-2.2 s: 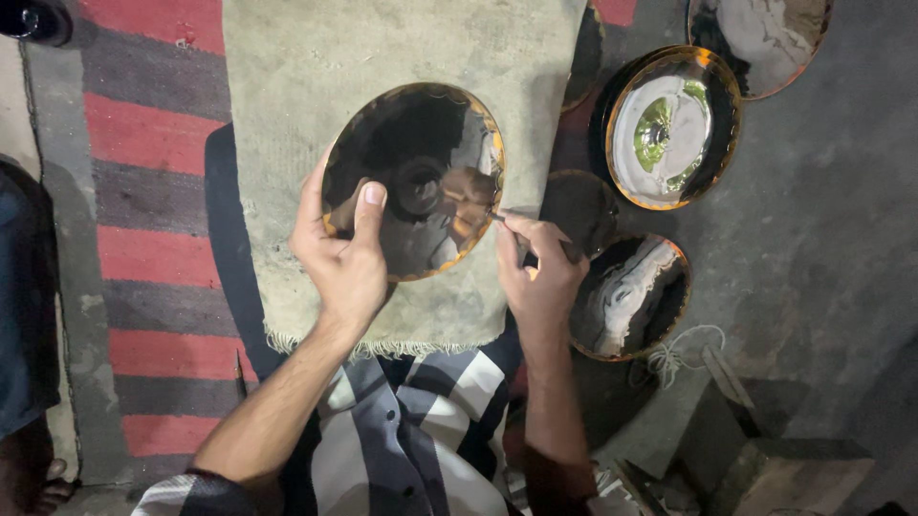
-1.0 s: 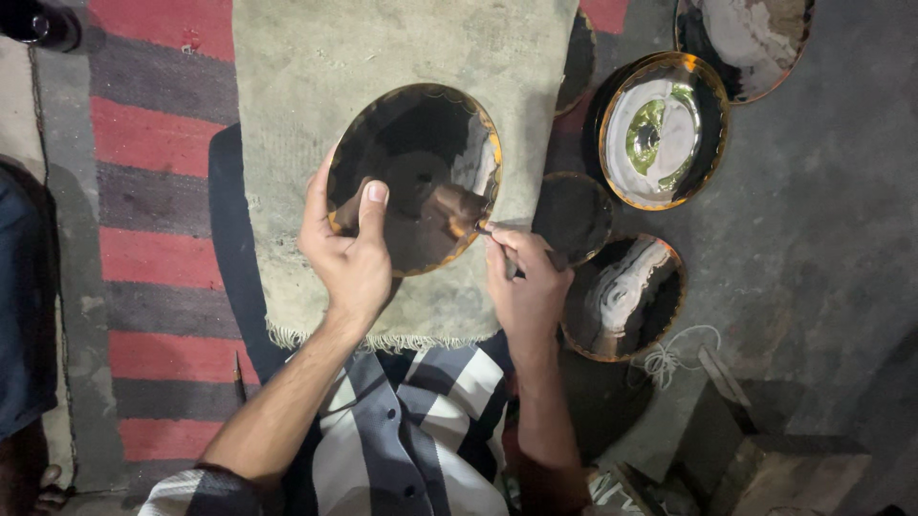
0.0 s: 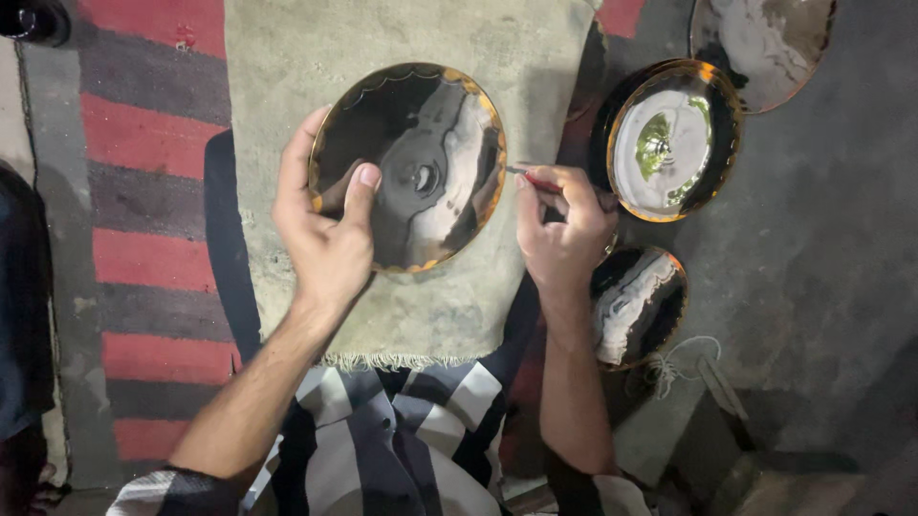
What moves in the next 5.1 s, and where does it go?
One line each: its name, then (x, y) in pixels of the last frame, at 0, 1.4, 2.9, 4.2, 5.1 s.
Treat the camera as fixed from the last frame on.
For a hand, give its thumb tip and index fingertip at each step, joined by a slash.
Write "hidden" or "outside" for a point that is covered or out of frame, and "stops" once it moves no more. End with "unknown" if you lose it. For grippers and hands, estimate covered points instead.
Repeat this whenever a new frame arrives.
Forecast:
small red-handled engraving tool: (539, 181) (531, 192) (523, 217) (515, 238) (543, 201)
left hand: (370, 167)/(325, 111) (368, 169)/(319, 114) (371, 166)/(322, 114) (370, 179)/(321, 133) (363, 170)/(332, 112)
right hand: (522, 181)/(533, 176) (511, 184)/(518, 181) (504, 207)/(510, 206) (492, 227)/(500, 225) (524, 195)/(537, 185)

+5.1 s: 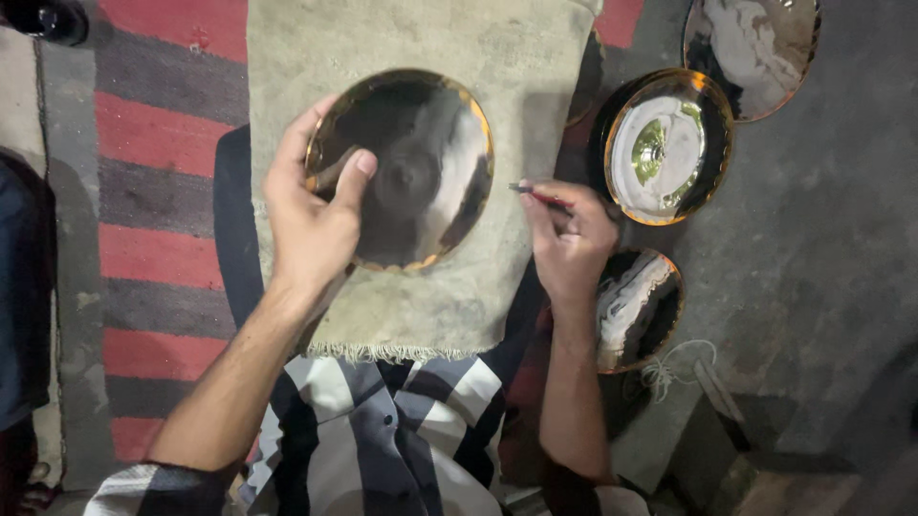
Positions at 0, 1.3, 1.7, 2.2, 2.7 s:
small red-handled engraving tool: (545, 199) (538, 180) (534, 200) (533, 204) (567, 277)
left hand: (372, 165)/(344, 108) (371, 155)/(341, 98) (370, 156)/(339, 98) (369, 154)/(341, 102) (357, 164)/(315, 97)
right hand: (526, 194)/(539, 184) (505, 181)/(511, 179) (505, 191)/(508, 189) (505, 200)/(506, 197) (563, 254)/(576, 239)

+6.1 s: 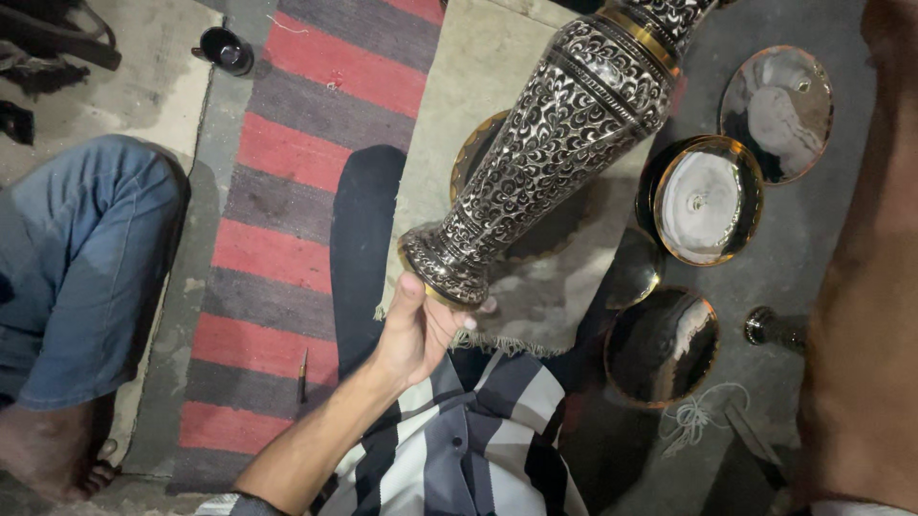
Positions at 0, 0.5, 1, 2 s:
left hand: (406, 256)/(482, 231) (404, 242)/(489, 231) (419, 233)/(483, 205) (400, 215)/(368, 151)

